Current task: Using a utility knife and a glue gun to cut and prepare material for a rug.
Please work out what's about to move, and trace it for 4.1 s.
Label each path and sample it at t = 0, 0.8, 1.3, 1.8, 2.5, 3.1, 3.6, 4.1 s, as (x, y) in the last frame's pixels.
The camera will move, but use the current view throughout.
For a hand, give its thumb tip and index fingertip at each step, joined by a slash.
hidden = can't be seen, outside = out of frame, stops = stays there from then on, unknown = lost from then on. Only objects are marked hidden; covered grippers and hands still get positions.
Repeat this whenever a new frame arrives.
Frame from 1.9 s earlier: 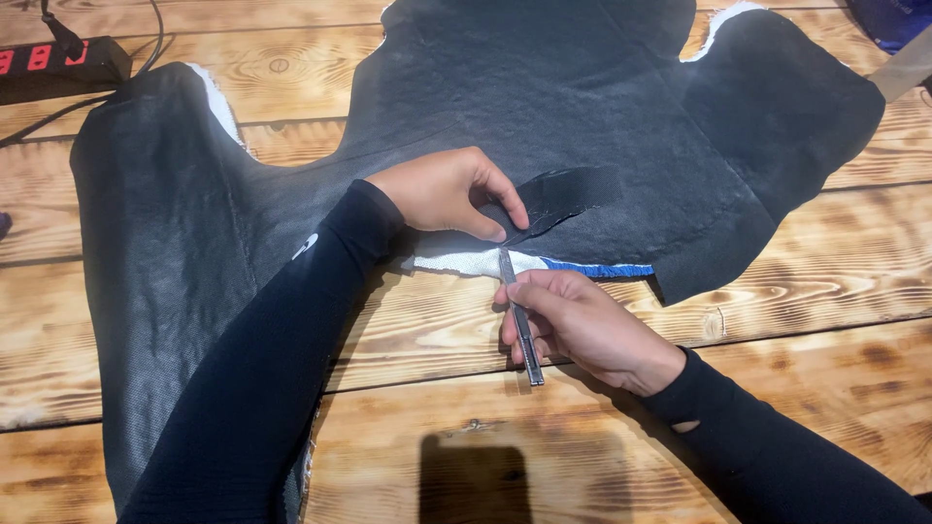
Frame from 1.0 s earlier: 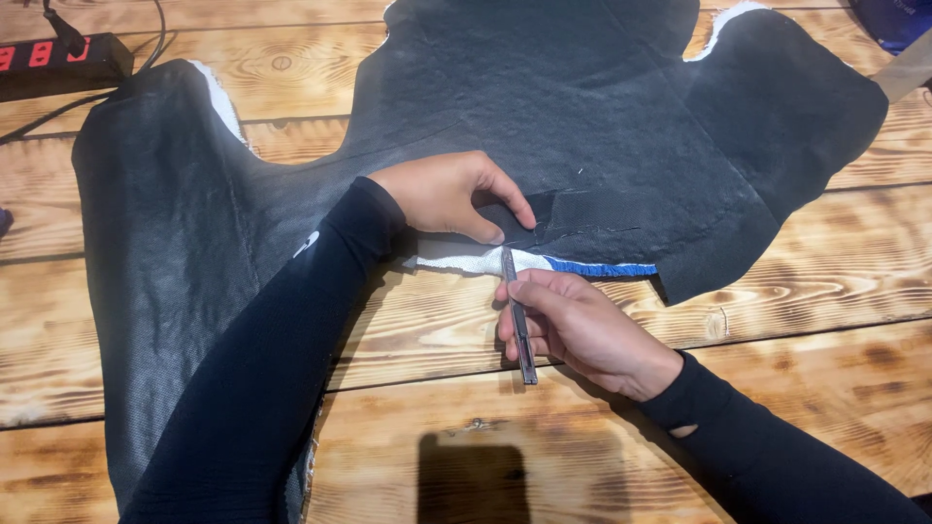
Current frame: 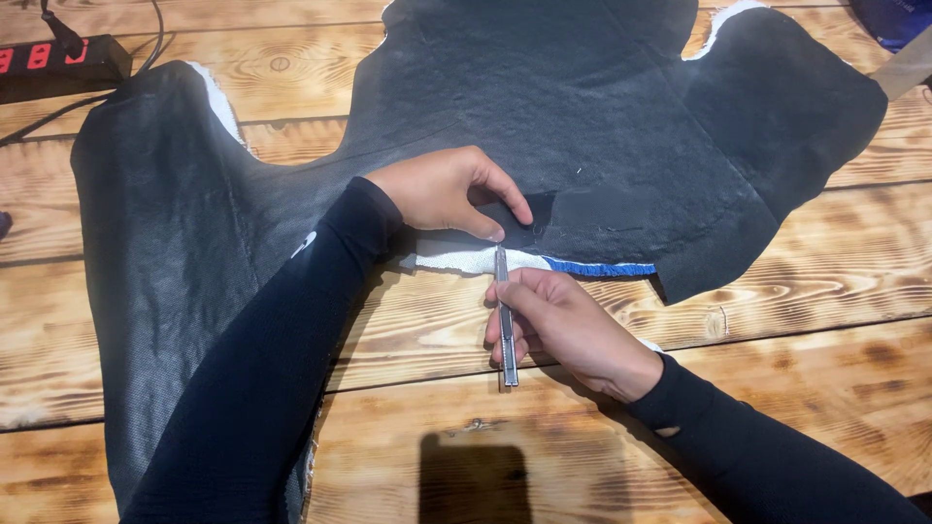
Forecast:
silver utility knife: (505, 317) (503, 314) (496, 312) (504, 310) (496, 311) (489, 314) (492, 312) (484, 312)
right hand: (498, 287)/(488, 304) (496, 283)/(492, 301) (488, 284)/(486, 303) (503, 280)/(490, 297) (490, 284)/(484, 300) (484, 286)/(480, 305) (490, 285)/(483, 303) (480, 283)/(474, 300)

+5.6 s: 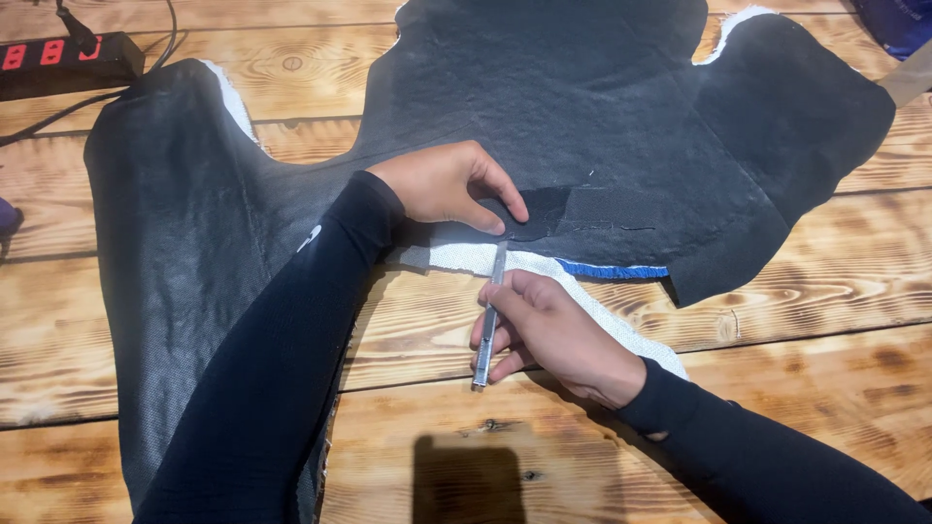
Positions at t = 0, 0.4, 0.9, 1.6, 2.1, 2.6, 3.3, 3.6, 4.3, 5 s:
silver utility knife: (491, 314) (489, 314) (486, 315) (482, 310) (476, 311) (474, 311) stops
left hand: (498, 237)/(526, 221) (493, 240)/(529, 218) (494, 239)/(529, 218) (496, 239)/(529, 217) (496, 239)/(529, 216) (494, 239)/(526, 219) (466, 224)/(494, 181) (468, 221)/(493, 179) stops
right hand: (488, 286)/(484, 307) (487, 285)/(482, 306) (483, 285)/(483, 305) (478, 281)/(476, 302) (474, 282)/(470, 300) (471, 285)/(467, 302) (468, 289)/(466, 309) stops

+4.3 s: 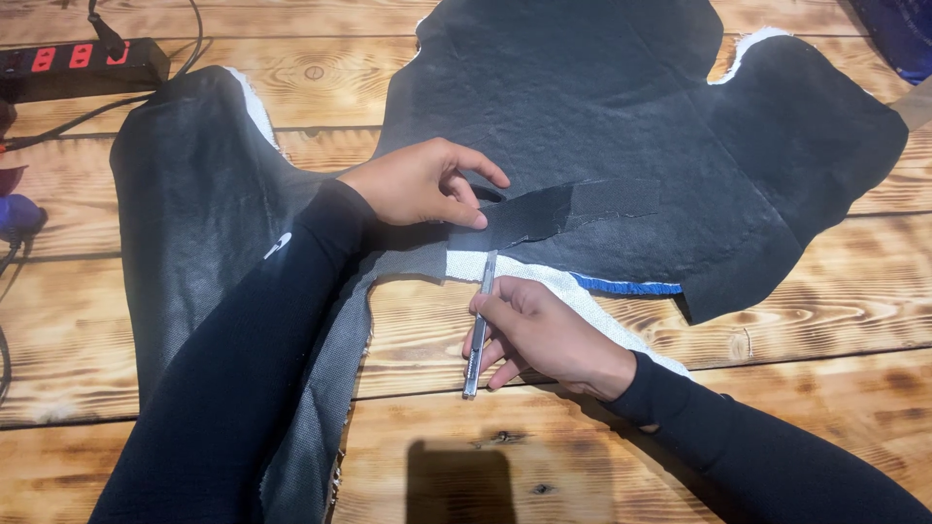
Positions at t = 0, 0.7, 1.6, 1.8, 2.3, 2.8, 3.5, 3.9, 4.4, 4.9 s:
silver utility knife: (481, 323) (480, 323) (470, 322) (466, 319) (461, 320) (462, 321) (464, 318) (462, 318) (458, 319) (453, 319)
left hand: (481, 228)/(506, 187) (482, 225)/(505, 182) (483, 225)/(506, 182) (483, 224)/(506, 182) (482, 223)/(505, 185) (472, 246)/(505, 201) (475, 240)/(504, 195) stops
right hand: (474, 295)/(471, 315) (476, 297)/(471, 316) (465, 292)/(459, 313) (462, 288)/(456, 309) (458, 289)/(454, 311) (461, 290)/(453, 308) (460, 287)/(455, 307) (459, 285)/(454, 307) (451, 290)/(451, 313) (447, 289)/(444, 308)

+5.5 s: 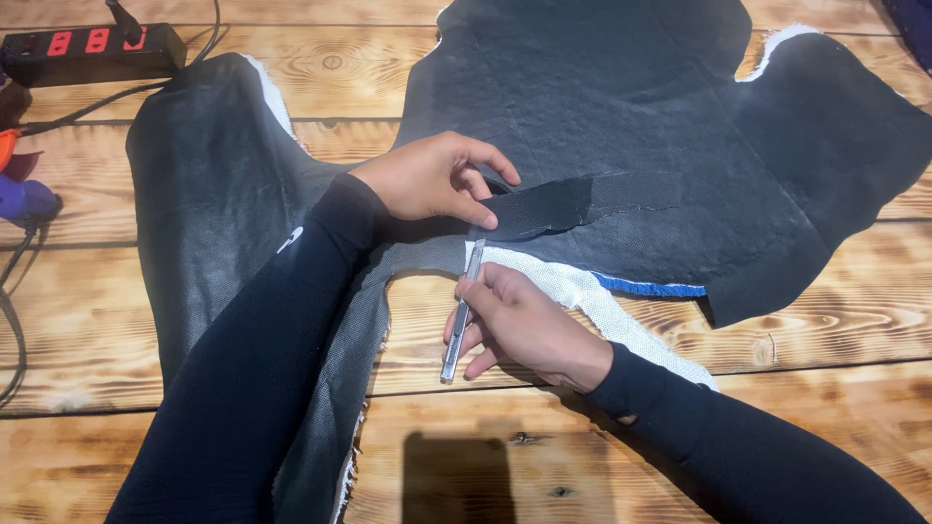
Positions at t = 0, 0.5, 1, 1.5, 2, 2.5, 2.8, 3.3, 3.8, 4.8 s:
silver utility knife: (463, 310) (461, 311) (461, 313) (461, 313) (552, 323) (546, 245) (533, 241) (529, 231) (522, 228) (486, 318)
left hand: (492, 227)/(516, 186) (496, 224)/(521, 183) (498, 223)/(522, 183) (498, 221)/(520, 182) (495, 218)/(510, 191) (479, 235)/(498, 196) (479, 232)/(500, 190) stops
right hand: (459, 281)/(455, 300) (462, 280)/(453, 300) (462, 284)/(458, 305) (463, 286)/(457, 305) (537, 296)/(526, 322) (563, 259)/(537, 236) (547, 263)/(521, 233) (537, 258)/(513, 234) (532, 253)/(507, 230) (484, 288)/(477, 305)

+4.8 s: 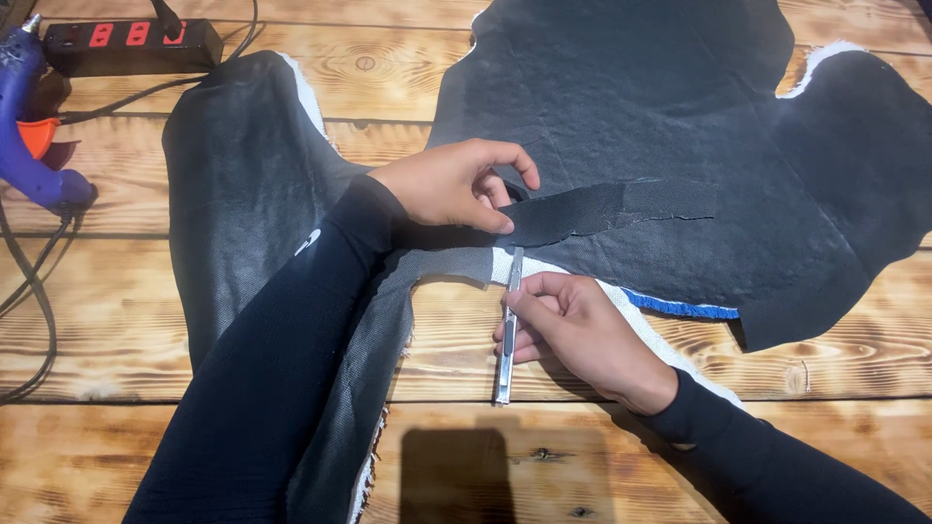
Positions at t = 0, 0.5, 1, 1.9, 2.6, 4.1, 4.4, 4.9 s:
silver utility knife: (510, 326) (499, 325) (492, 320) (507, 327) (526, 314) (509, 320) (513, 327) (551, 345)
left hand: (508, 233)/(533, 195) (511, 233)/(535, 193) (509, 230)/(534, 191) (510, 229)/(535, 190) (484, 298)/(499, 222) (464, 254)/(492, 214) (463, 306)/(469, 225) (378, 335)/(374, 286)
right hand: (509, 296)/(501, 313) (499, 292)/(488, 312) (492, 289)/(486, 306) (503, 300)/(495, 315) (518, 279)/(511, 300) (501, 293)/(493, 312) (505, 294)/(496, 312) (524, 318)/(516, 339)

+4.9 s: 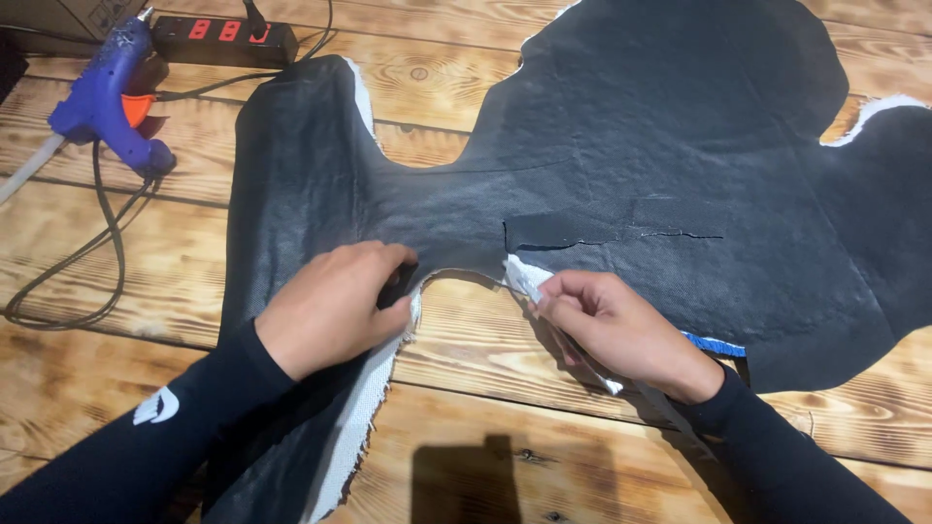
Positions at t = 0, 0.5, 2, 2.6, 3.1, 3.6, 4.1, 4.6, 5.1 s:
silver utility knife: (565, 338) (475, 334) (442, 234) (409, 196) (403, 193) (404, 186) (407, 195) (409, 192) (410, 185)
black-backed rug piece: (590, 183) (581, 187) (550, 191) (539, 188) (535, 187) (539, 187) stops
left hand: (408, 301)/(410, 258) (410, 286)/(395, 290) (416, 283)/(395, 298) stops
right hand: (543, 309)/(533, 328) (457, 318)/(468, 318) (464, 230)/(449, 220) (450, 247)/(428, 238) (437, 250)/(425, 238) (438, 236)/(417, 227) (439, 250)/(426, 237) (438, 242)/(419, 230) (434, 234)/(419, 223)

